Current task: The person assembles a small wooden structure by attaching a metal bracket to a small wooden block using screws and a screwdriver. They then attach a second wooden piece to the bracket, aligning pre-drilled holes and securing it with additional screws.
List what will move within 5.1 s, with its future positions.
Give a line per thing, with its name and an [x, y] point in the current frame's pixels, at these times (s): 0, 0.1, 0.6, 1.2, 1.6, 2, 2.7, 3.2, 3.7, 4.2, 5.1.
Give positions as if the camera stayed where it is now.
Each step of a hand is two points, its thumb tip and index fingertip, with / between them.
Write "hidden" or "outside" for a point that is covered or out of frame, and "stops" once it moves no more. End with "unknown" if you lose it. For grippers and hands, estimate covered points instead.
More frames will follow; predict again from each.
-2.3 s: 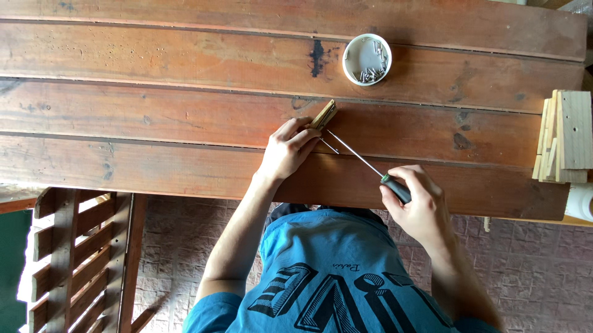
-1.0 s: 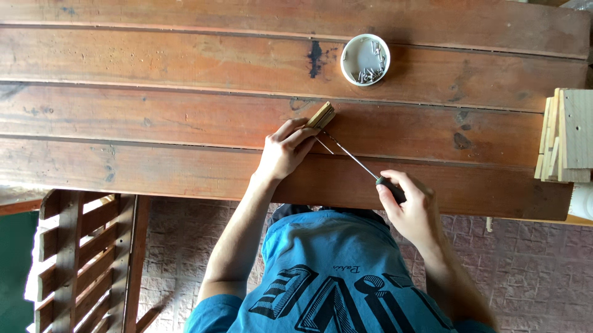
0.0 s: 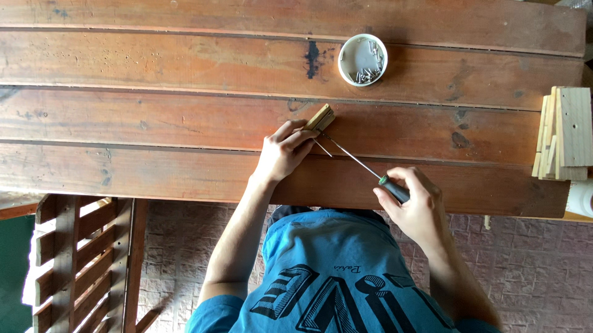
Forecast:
screwdriver with black and green handle: [369, 169] [369, 170] [369, 170] [380, 173] [416, 158] [487, 133] [501, 140] [505, 140] [501, 145] stops
small wooden block: [317, 122] [317, 123] [317, 123] [328, 126] [350, 122] [372, 127] [465, 147] [457, 138] [402, 138] [370, 145] [371, 122]
metal angle bracket: [319, 143] [318, 144] [319, 143] [324, 140] [345, 126] [368, 131] [459, 148] [452, 141] [397, 144] [370, 144] [372, 126]
left hand: [312, 140]/[317, 136] [311, 140]/[316, 136] [313, 140]/[316, 136] [322, 142]/[322, 134] [342, 137]/[340, 129] [367, 143]/[363, 132] [452, 160]/[453, 149] [449, 152]/[448, 140] [398, 155]/[392, 142] [370, 154]/[363, 122] [373, 130]/[367, 115]
right hand: [377, 189]/[388, 174] [382, 188]/[394, 180] [382, 184]/[384, 176] [399, 187]/[400, 180] [437, 182]/[437, 173] [488, 156]/[501, 150] [501, 166]/[516, 160] [501, 167]/[524, 160] [423, 165]/[430, 149] [378, 161]/[377, 147] [375, 149]/[386, 126]

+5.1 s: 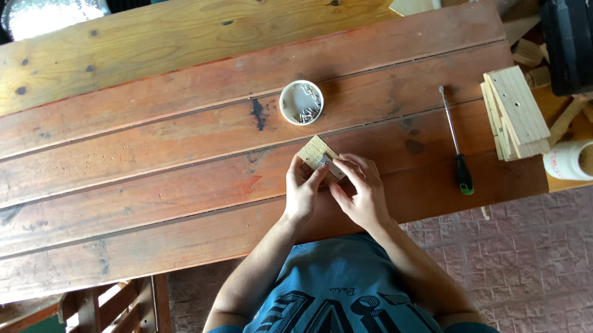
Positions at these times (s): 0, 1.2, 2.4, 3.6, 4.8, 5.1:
small wooden block: [322, 158] [446, 145] [394, 139] [275, 155] [277, 165] [279, 162]
metal angle bracket: [324, 162] [443, 152] [398, 149] [294, 170] hidden hidden
wooden plank with drilled holes: [519, 105] [519, 105] [481, 111] [328, 165] [335, 175] [338, 177]
left hand: [327, 164]/[319, 152] [444, 153]/[447, 129] [404, 148]/[389, 125] [282, 157]/[267, 147] [287, 164]/[262, 174] [287, 164]/[265, 171]
right hand: [332, 182]/[333, 160] [518, 142]/[565, 127] [487, 155]/[526, 141] [347, 200]/[365, 170] [353, 217]/[370, 190] [359, 218]/[378, 192]

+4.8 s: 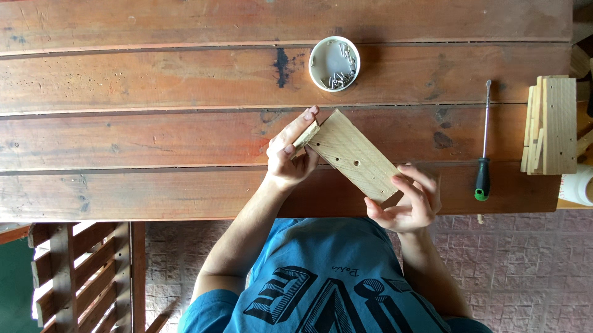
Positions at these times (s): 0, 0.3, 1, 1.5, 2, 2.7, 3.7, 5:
small wooden block: [305, 136] [307, 133] [314, 127] [333, 132] [336, 138] [347, 146] [330, 124] [322, 125]
metal angle bracket: hidden hidden [319, 135] [338, 139] [341, 148] hidden [338, 136] [330, 126]
wooden plank with drilled holes: [356, 156] [358, 158] [369, 167] [379, 167] [365, 162] [356, 192] [376, 186] [356, 172]
left hand: [313, 137]/[290, 146] [313, 136]/[293, 142] [318, 135]/[298, 119] [349, 156]/[325, 116] [334, 148]/[327, 126] [349, 156]/[344, 144] [340, 143]/[321, 106] [329, 135]/[307, 96]
right hand: [368, 205]/[393, 180] [372, 206]/[399, 183] [392, 212]/[426, 182] [421, 194]/[444, 160] [404, 154]/[403, 144] [358, 150]/[363, 143] [393, 143]/[399, 140] [373, 144]/[374, 133]

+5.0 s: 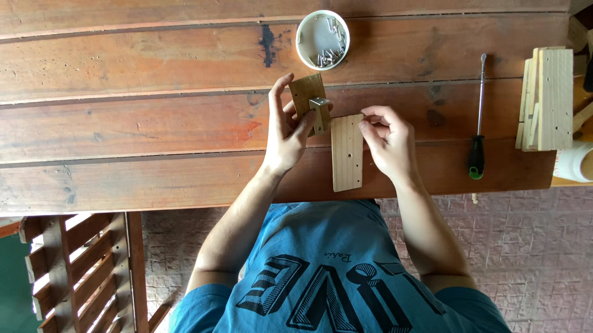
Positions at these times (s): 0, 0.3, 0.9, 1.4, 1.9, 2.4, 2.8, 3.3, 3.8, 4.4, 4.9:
small wooden block: [309, 103] [305, 101] [323, 102] [321, 101] [317, 101] [314, 105] [313, 107] [307, 105] [302, 106] [313, 109] [320, 111]
metal angle bracket: [318, 104] [314, 105] [345, 110] [342, 107] [327, 125] [331, 121] [328, 121] [323, 115] [309, 111] [339, 106] [352, 117]
left hand: [317, 114]/[293, 72] [314, 118]/[284, 77] [325, 130]/[306, 83] [319, 126]/[313, 90] [315, 128]/[309, 91] [318, 120]/[308, 89] [314, 117]/[307, 93] [309, 113]/[297, 91] [299, 110]/[279, 87] [317, 121]/[302, 94] [318, 130]/[304, 91]
right hand: [364, 122]/[365, 111] [361, 119]/[363, 109] [331, 115]/[331, 115] [328, 113]/[331, 102] [326, 116]/[329, 113] [323, 122]/[325, 121] [324, 123]/[323, 121] [325, 131]/[319, 133] [325, 137]/[319, 141] [328, 129]/[317, 131] [334, 129]/[326, 135]

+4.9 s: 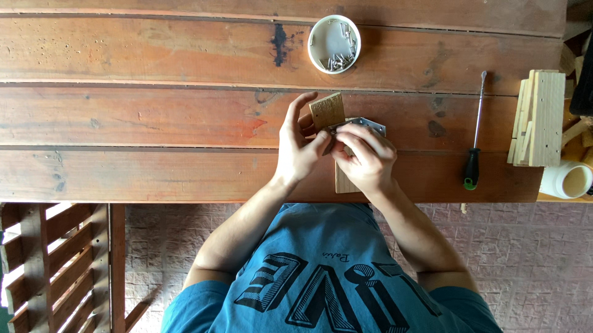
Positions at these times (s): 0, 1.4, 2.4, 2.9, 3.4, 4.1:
small wooden block: [328, 115] [331, 119] [343, 124] [327, 106] [344, 125] hidden
metal angle bracket: [361, 123] [327, 111] [343, 110] [334, 99] [348, 144] hidden
wooden plank with drilled holes: [349, 156] [349, 156] [349, 156] [353, 147] [379, 144] [339, 151]
left hand: [325, 133]/[314, 94] [332, 133]/[327, 105] [347, 128]/[338, 92] [326, 115]/[314, 79] [342, 132]/[343, 118] [331, 140]/[331, 133]
right hand: [344, 133]/[336, 138] [341, 132]/[332, 131] [358, 154]/[355, 147] [343, 168]/[374, 136] [373, 169]/[395, 125] [340, 173]/[343, 153]

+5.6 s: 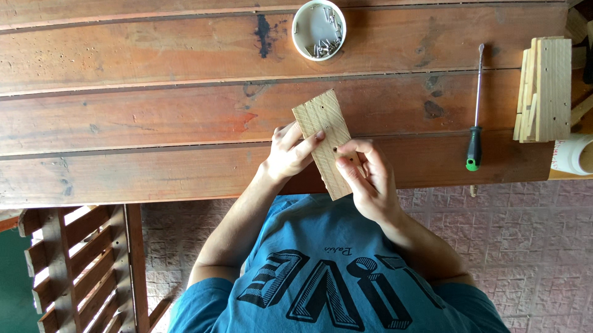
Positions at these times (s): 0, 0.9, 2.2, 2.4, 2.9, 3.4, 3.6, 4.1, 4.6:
small wooden block: hidden hidden hidden [319, 135] [330, 100] [320, 97] [314, 91] [319, 92] [323, 99]
metal angle bracket: hidden hidden hidden hidden [338, 123] [331, 120] [327, 112] [332, 112] [333, 120]
wooden plank with drilled holes: [328, 145] [325, 146] [322, 122] [307, 108] [339, 151] [336, 149] [336, 142] [342, 145] [343, 152]
small silver screw: hidden hidden hidden hidden hidden hidden [339, 34] [336, 115] [334, 121]
left hand: [319, 142]/[321, 135] [319, 146]/[322, 139] [327, 132]/[312, 107] [323, 121]/[307, 90] [346, 144]/[339, 119] [340, 142]/[332, 122] [339, 134]/[331, 115] [346, 133]/[334, 115] [348, 141]/[334, 120]
right hand: [340, 164]/[341, 154] [340, 166]/[352, 135] [355, 143]/[358, 112] [382, 93]/[376, 80] [333, 43]/[334, 33] [329, 35]/[337, 42] [345, 41]/[347, 43] [338, 116]/[343, 116] [335, 120]/[341, 121]

